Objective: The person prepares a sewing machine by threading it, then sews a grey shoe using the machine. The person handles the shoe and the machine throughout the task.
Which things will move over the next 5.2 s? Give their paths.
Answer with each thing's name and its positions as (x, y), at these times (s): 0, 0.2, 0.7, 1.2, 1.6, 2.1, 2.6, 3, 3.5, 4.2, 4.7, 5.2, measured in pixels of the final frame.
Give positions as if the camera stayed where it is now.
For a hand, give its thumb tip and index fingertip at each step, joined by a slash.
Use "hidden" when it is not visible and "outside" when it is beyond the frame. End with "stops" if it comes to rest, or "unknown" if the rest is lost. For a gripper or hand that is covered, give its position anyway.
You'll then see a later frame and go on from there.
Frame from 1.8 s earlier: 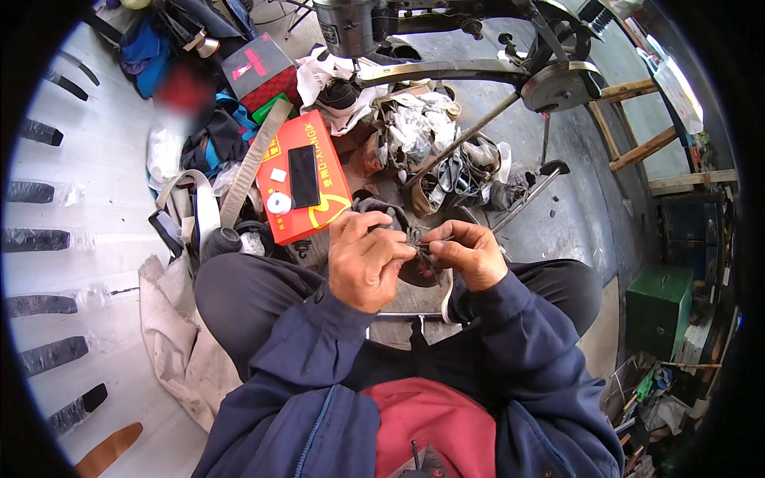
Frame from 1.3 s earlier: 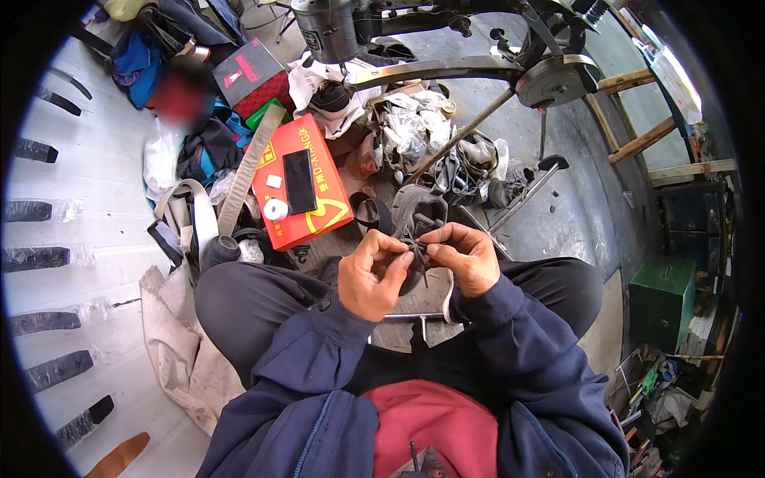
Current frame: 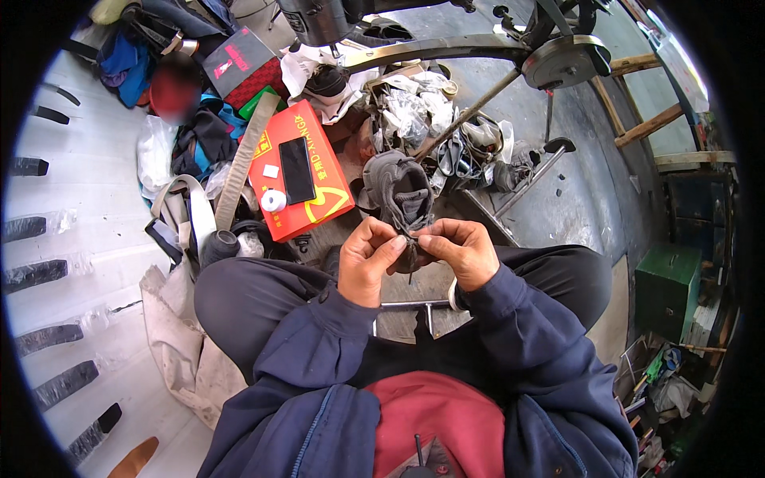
grey lace-up shoe: (399, 201) (395, 205) (381, 209) (228, 194) (250, 191) (253, 189) (262, 187) (266, 183) (314, 191) (398, 212) (410, 205) (408, 207)
black fabric strip: (360, 195) (360, 195) (360, 195) (360, 195) (360, 195) (360, 195) (365, 201) (369, 207) (385, 247) (455, 288) (467, 278) (470, 271)
left hand: (400, 239)/(392, 242) (392, 234)/(385, 237) (370, 226)/(366, 228) (222, 216)/(217, 213) (230, 217)/(226, 216) (240, 216)/(237, 211) (254, 214)/(251, 211) (265, 208)/(261, 208) (308, 206)/(301, 207) (371, 225)/(364, 222) (382, 221)/(378, 217) (389, 224)/(386, 222)
right hand: (423, 238)/(414, 237) (423, 239)/(410, 235) (436, 223)/(421, 224) (423, 208)/(419, 207) (390, 206)/(397, 190) (403, 212)/(402, 200) (383, 226)/(380, 221) (402, 205)/(385, 196) (433, 221)/(416, 209) (447, 222)/(438, 234) (441, 243)/(444, 253) (447, 231)/(452, 240)

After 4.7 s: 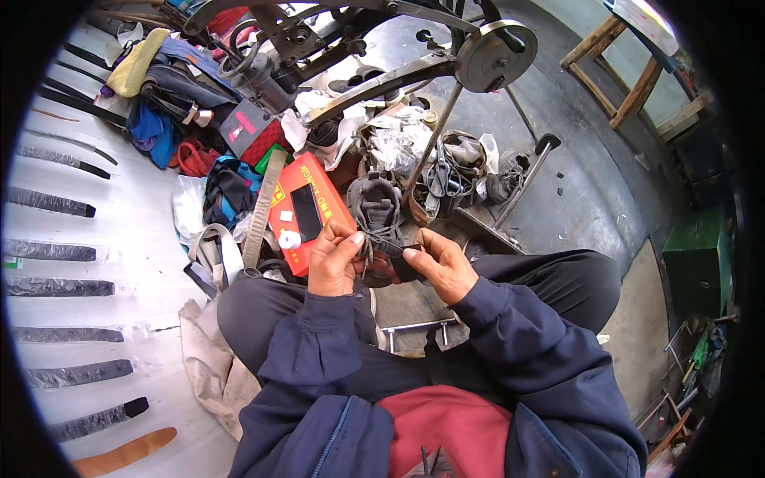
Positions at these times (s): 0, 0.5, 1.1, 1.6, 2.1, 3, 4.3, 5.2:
grey lace-up shoe: (377, 221) (375, 223) (380, 224) (385, 231) (380, 234) (385, 228) (396, 228) (394, 242)
black fabric strip: (406, 265) (411, 259) (414, 257) (420, 257) (422, 260) (408, 273) (404, 272) (408, 280)
left hand: (354, 237)/(351, 234) (361, 239)/(358, 238) (374, 244)/(371, 246) (386, 249)/(382, 253) (386, 248)/(381, 252) (387, 249)/(379, 252) (384, 252)/(376, 252) (380, 251)/(372, 253)
right hand: (408, 249)/(416, 258) (413, 238)/(423, 246) (415, 239)/(424, 236) (423, 236)/(416, 228) (423, 238)/(411, 233) (415, 256)/(412, 244) (418, 260)/(404, 251) (419, 260)/(400, 258)

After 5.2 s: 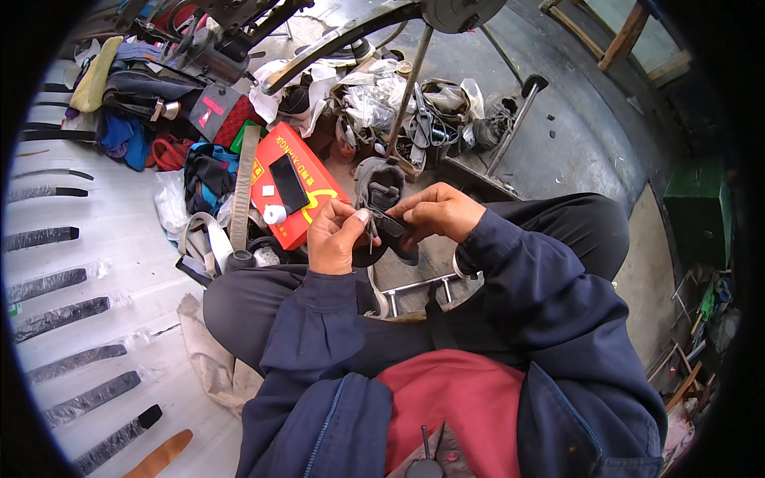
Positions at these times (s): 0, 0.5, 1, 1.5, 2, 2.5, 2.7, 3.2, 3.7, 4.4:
grey lace-up shoe: (378, 201) (374, 200) (375, 200) (377, 192) (385, 186) (388, 184) (393, 188) (373, 205) (360, 194) (348, 197)
black fabric strip: (398, 239) (397, 241) (397, 240) (394, 239) (397, 236) (394, 240) (389, 239) (388, 232) (368, 228) (346, 231)
left hand: (363, 212)/(355, 216) (358, 211)/(353, 214) (360, 210)/(352, 214) (367, 212)/(359, 216) (366, 212)/(361, 214) (365, 208)/(362, 212) (361, 210)/(357, 216) (383, 239)/(434, 240) (353, 218)/(378, 207) (357, 218)/(366, 208)
right hand: (407, 216)/(386, 217) (401, 218)/(383, 218) (404, 213)/(385, 219) (391, 220)/(388, 222) (395, 222)/(392, 216) (396, 223)/(393, 213) (396, 222)/(391, 213) (395, 215)/(389, 211) (383, 221)/(379, 214) (373, 221)/(368, 215)

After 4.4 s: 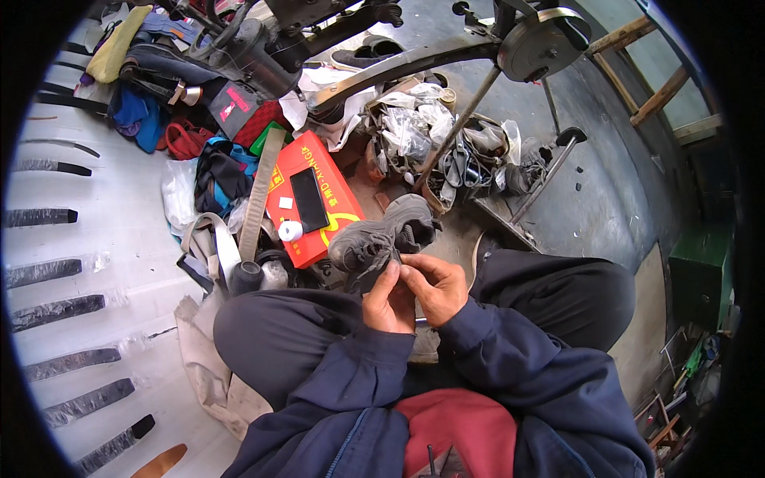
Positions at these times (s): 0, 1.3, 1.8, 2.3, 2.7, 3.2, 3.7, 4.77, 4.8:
grey lace-up shoe: (382, 239) (392, 235) (401, 235) (402, 238) (400, 237) (396, 239) (393, 239) (370, 244) (367, 242)
black fabric strip: (375, 275) (372, 269) (371, 268) (371, 270) (374, 268) (372, 269) (373, 269) (344, 271) (341, 270)
left hand: (390, 265)/(399, 254) (399, 265)/(394, 254) (387, 259)/(391, 258) (392, 262)/(396, 256) (395, 265)/(400, 261) (387, 263)/(400, 265) (391, 268)/(401, 259) (355, 265)/(368, 263) (352, 263)/(365, 260)
right hand: (405, 269)/(399, 260) (405, 262)/(401, 275) (406, 265)/(402, 276) (406, 268)/(406, 272) (408, 265)/(405, 271) (408, 261)/(403, 265) (407, 260)/(403, 265) (419, 257)/(404, 242) (421, 256)/(406, 241)

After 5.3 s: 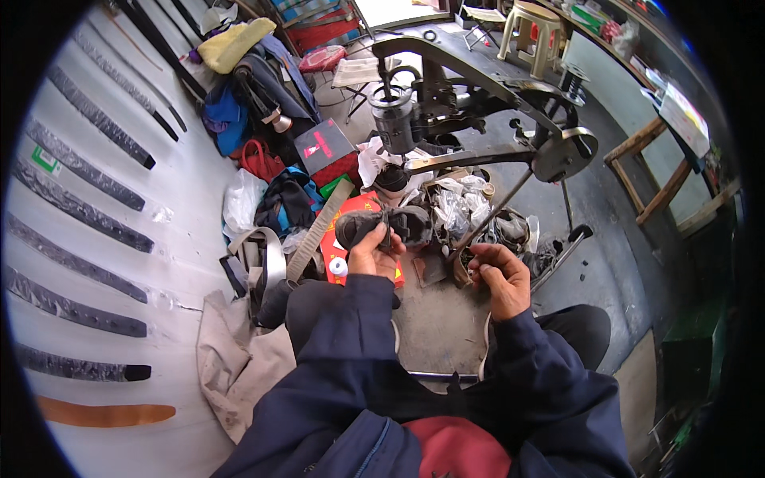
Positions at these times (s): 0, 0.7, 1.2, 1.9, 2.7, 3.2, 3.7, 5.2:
grey lace-up shoe: (382, 227) (388, 178) stops
black fabric strip: (366, 231) (382, 187) stops
sewing machine hand wheel: (564, 154) (564, 154) (564, 154) (564, 154) (564, 154) (564, 154) (575, 162) (579, 167)
left hand: (379, 226)/(384, 226) (400, 179)/(405, 178) stops
right hand: (485, 267)/(474, 250) (494, 177)/(484, 158) (476, 161)/(477, 144) (438, 171)/(438, 162) (483, 147)/(480, 136) (503, 135)/(507, 136) (593, 158)/(599, 156) (603, 162)/(610, 166)

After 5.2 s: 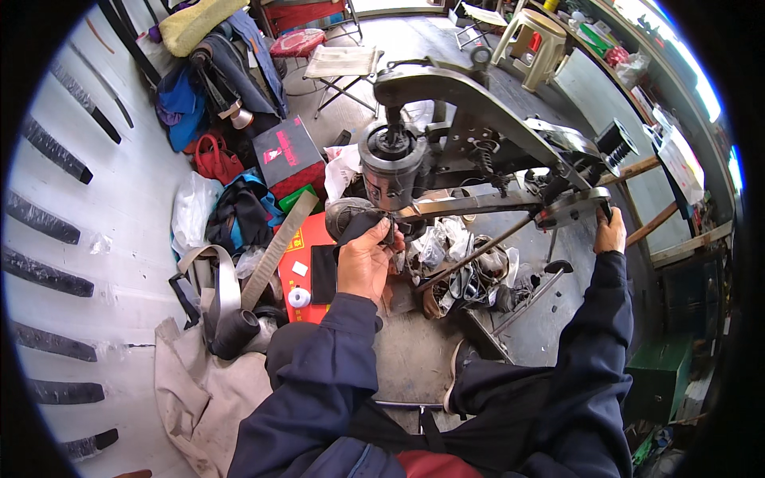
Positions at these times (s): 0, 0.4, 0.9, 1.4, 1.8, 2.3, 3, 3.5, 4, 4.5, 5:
thin sewing thread: (468, 180) (468, 180) (468, 180) (468, 180) (507, 206) (489, 154) (576, 172) (534, 150) (549, 155) (568, 184) (540, 214)
right hand: (601, 207)/(607, 211) (544, 235)/(556, 235) (547, 249)/(544, 249) (518, 230)/(507, 228) (528, 212)/(516, 208) (530, 169)/(498, 151) (586, 177)/(579, 173) (544, 164)/(548, 148) (580, 154)/(578, 150) (576, 184)/(576, 183) (553, 218)/(544, 224)

